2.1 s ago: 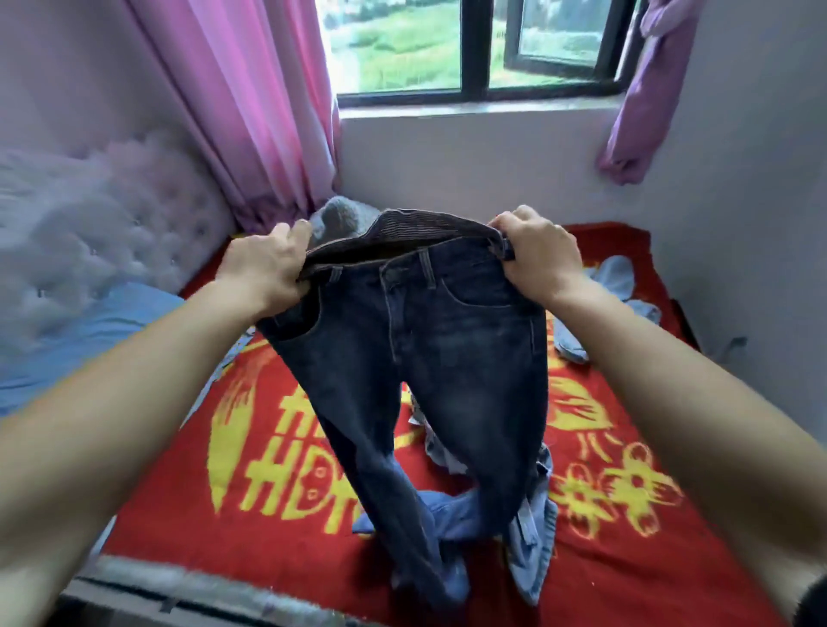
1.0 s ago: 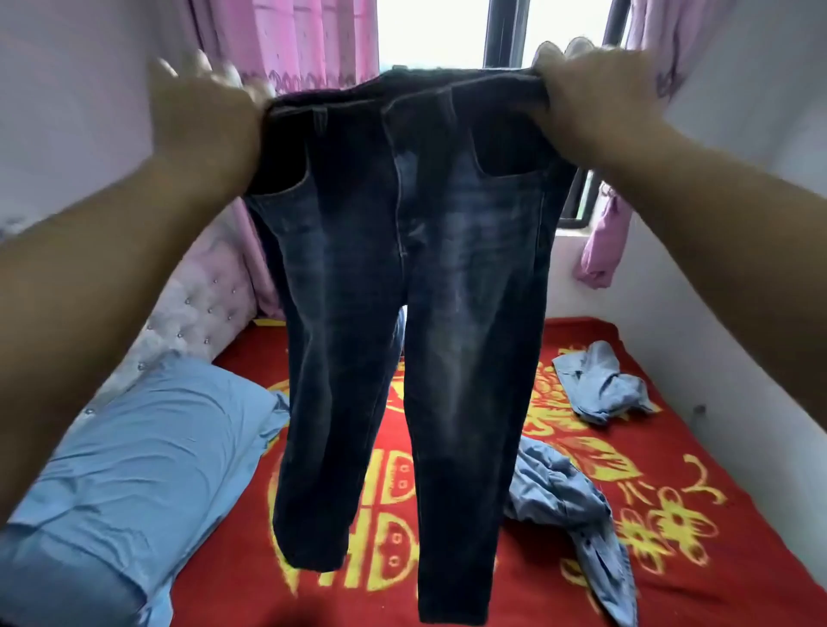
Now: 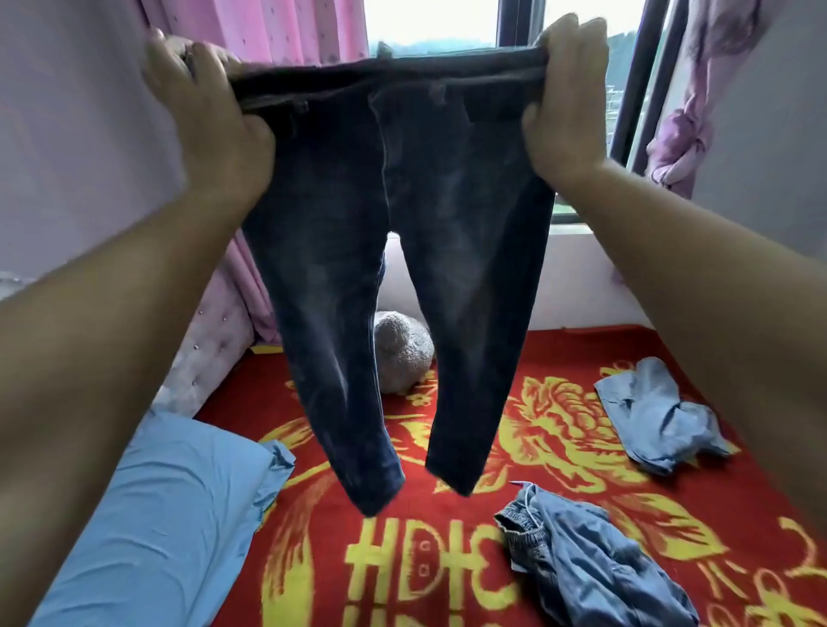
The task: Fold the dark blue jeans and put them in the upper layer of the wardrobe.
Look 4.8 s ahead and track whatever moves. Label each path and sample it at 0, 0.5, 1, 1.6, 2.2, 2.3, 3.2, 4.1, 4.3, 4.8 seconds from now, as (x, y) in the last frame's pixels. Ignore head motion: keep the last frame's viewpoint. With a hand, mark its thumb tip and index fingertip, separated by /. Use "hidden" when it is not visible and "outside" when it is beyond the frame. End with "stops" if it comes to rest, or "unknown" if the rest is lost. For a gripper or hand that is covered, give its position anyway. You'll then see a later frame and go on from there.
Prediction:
dark blue jeans: (394, 213) (406, 502) outside outside outside outside outside outside outside outside
left hand: (226, 128)/(226, 88) (291, 542)/(297, 524) outside outside outside outside outside outside outside outside
right hand: (556, 114)/(546, 69) (511, 513)/(511, 493) outside outside outside outside outside outside outside outside

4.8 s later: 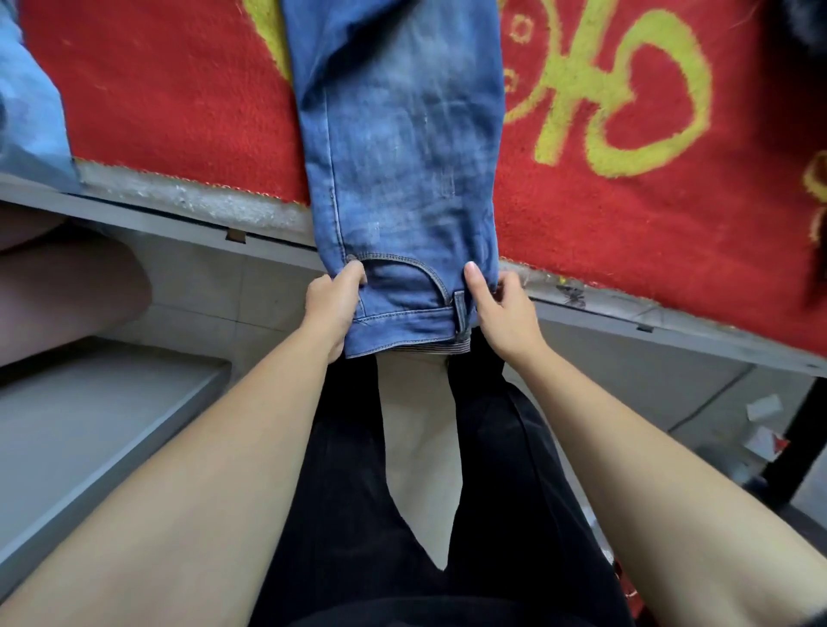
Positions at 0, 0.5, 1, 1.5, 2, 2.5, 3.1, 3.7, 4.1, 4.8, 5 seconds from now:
dark blue jeans: (403, 162) (417, 165) (418, 101) (415, 73) (406, 28) outside outside outside outside outside outside
left hand: (367, 277)/(364, 285) (383, 295)/(370, 300) (373, 93)/outside (376, 28)/outside (381, 18)/outside outside outside outside outside outside outside
right hand: (465, 267)/(477, 291) (478, 274)/(500, 285) (483, 74)/(515, 18) (459, 55)/(478, 14) outside outside outside outside outside outside outside

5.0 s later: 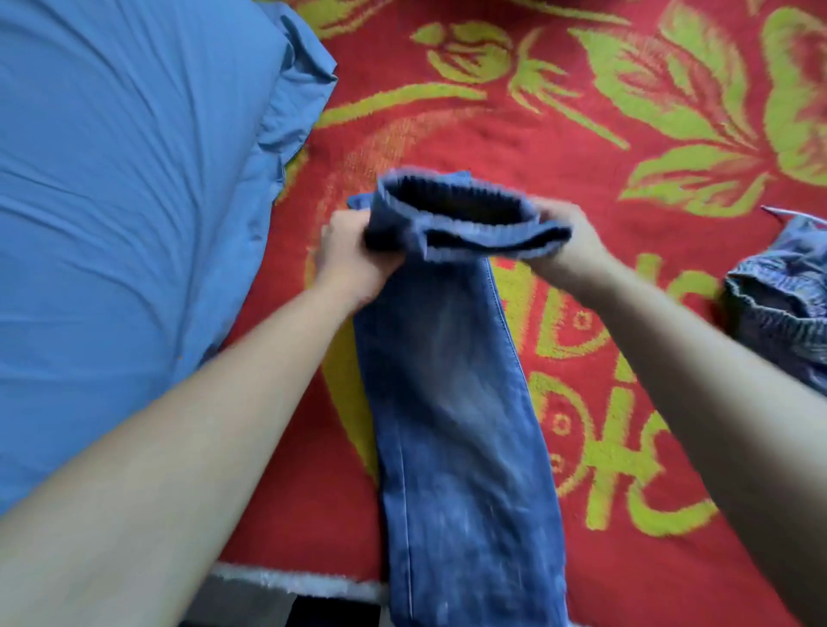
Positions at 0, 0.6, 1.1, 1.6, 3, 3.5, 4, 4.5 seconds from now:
dark blue jeans: (452, 375) (464, 440) (466, 437) (468, 437) (451, 421) (452, 415) (449, 379) (445, 377)
left hand: (399, 255)/(394, 244) (404, 353)/(421, 386) (429, 371)/(424, 382) (412, 358)/(420, 372) (378, 379)/(363, 363) (372, 266)/(365, 287) (391, 219)/(372, 187) (380, 229)/(362, 259)
right hand: (500, 246)/(501, 238) (488, 359)/(495, 353) (505, 354)/(509, 355) (516, 356)/(525, 375) (499, 334)/(510, 342) (474, 264)/(484, 292) (468, 198)/(449, 203) (446, 246)/(467, 259)

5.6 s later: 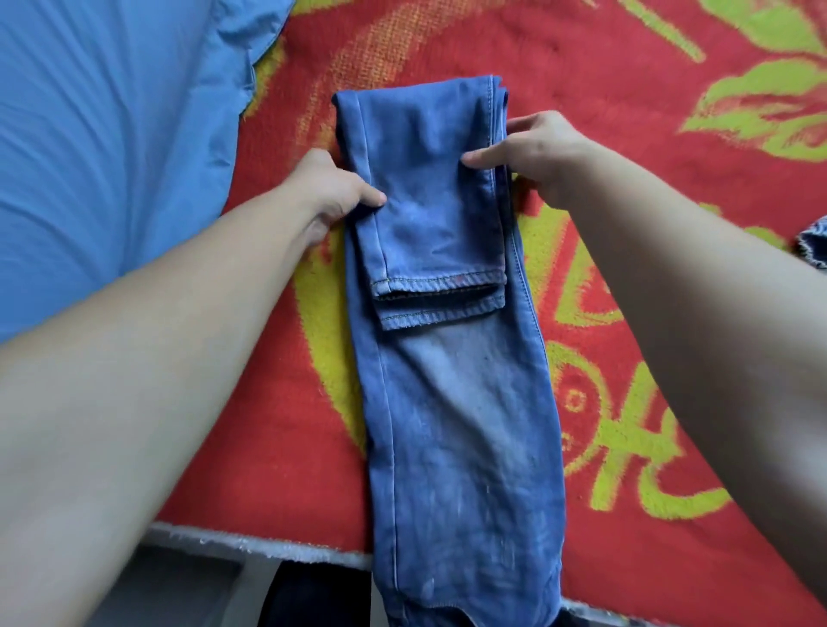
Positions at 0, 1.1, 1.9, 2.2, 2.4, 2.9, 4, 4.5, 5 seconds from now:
dark blue jeans: (450, 349) (473, 476) (472, 468) (468, 454) (483, 406) (468, 375) (500, 385) (501, 390) (491, 363)
left hand: (385, 204)/(356, 174) (364, 462)/(399, 437) (449, 458)/(375, 358) (428, 364)/(385, 334) (444, 284)/(430, 277) (432, 231)/(393, 179) (379, 493)/(403, 464) (450, 472)/(473, 337) (450, 450)/(471, 324)
right hand: (459, 165)/(485, 147) (588, 460)/(530, 455) (511, 452)/(565, 377) (524, 388)/(534, 360) (562, 328)/(561, 308) (516, 265)/(557, 241) (595, 495)/(563, 454) (514, 495)/(546, 364) (489, 457)/(532, 336)

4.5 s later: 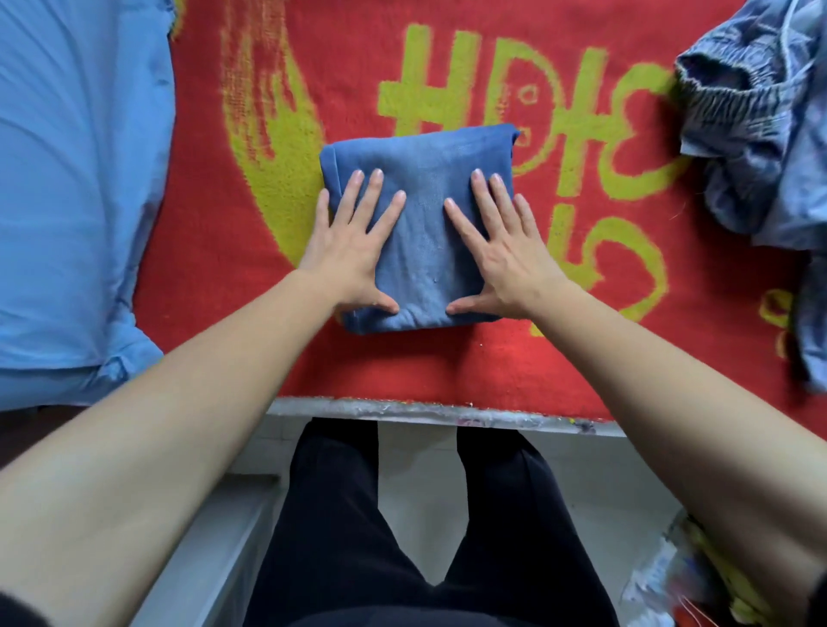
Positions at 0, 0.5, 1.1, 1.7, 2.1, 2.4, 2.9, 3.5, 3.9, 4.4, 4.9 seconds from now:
dark blue jeans: (424, 229) (423, 228) (420, 225) (416, 220) (455, 201) (571, 82) hidden hidden hidden hidden hidden
left hand: (398, 307)/(394, 188) (402, 299)/(399, 188) (408, 292)/(337, 239) (378, 260)/(379, 262) (414, 250)/(314, 152) unknown
right hand: (449, 312)/(454, 198) (433, 297)/(449, 187) (454, 265)/(508, 234) (453, 246)/(464, 234) (512, 225)/(618, 149) unknown

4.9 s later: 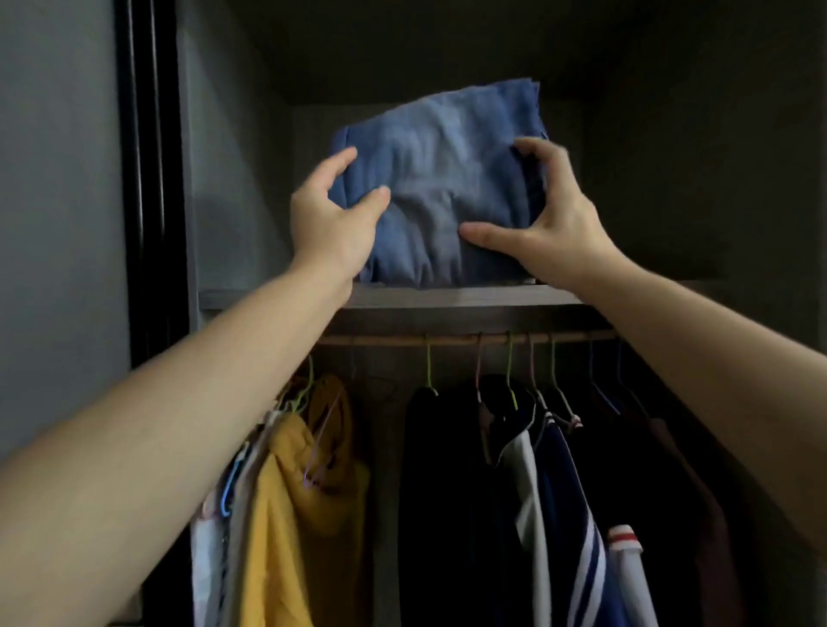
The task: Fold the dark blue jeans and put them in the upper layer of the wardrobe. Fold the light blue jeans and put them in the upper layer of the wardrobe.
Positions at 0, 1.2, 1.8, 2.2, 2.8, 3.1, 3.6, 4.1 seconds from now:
dark blue jeans: (442, 191) (323, 268) (269, 263) (269, 263) hidden hidden hidden hidden
left hand: (385, 185)/(355, 145) (304, 264)/(307, 268) (347, 211)/(350, 206) (434, 250)/(437, 234) unknown
right hand: (466, 227)/(512, 141) (362, 255)/(385, 260) (418, 221)/(430, 222) (539, 267)/(559, 250) unknown

